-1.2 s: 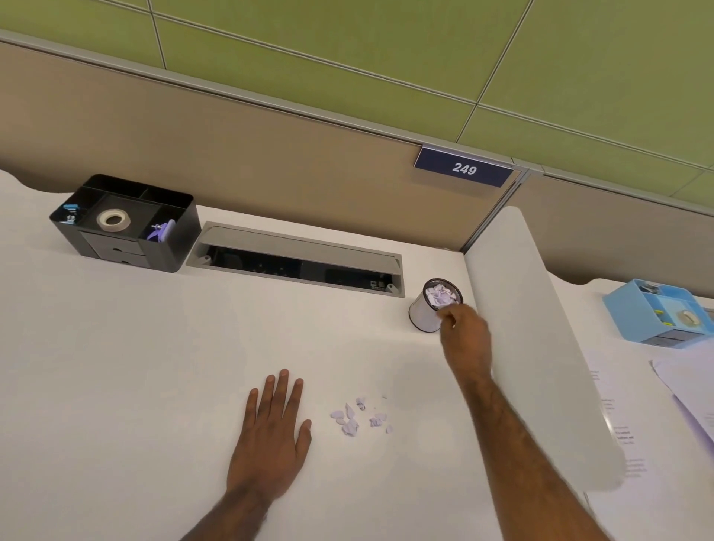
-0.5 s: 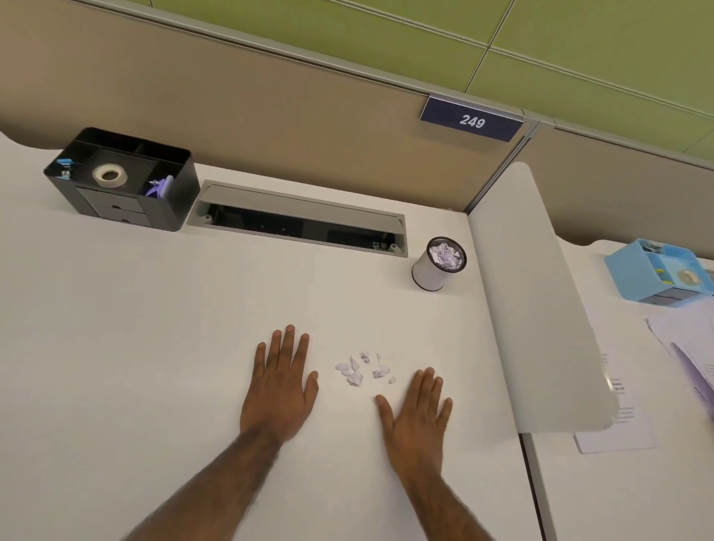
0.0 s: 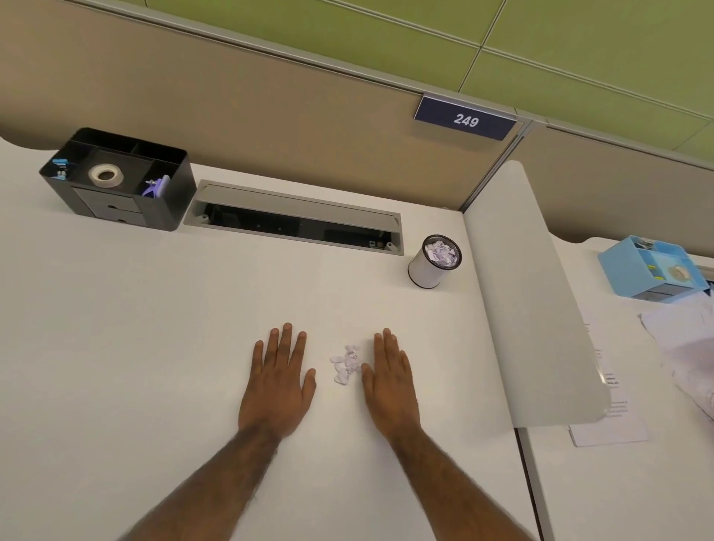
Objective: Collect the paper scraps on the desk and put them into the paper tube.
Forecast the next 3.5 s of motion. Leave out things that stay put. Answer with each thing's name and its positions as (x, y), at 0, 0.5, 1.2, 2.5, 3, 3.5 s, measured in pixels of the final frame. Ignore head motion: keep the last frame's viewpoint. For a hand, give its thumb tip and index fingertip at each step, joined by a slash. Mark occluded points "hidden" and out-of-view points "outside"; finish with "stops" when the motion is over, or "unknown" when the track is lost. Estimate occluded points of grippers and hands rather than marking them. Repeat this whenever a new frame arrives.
bunch of small pale purple paper scraps: (347, 365) (338, 371) (339, 373) (450, 249) hidden hidden
right hand: (366, 365)/(379, 336) (345, 364)/(341, 346) (340, 383)/(337, 351) (456, 249)/(451, 247) (451, 244)/(443, 244) (460, 240)/(453, 242)

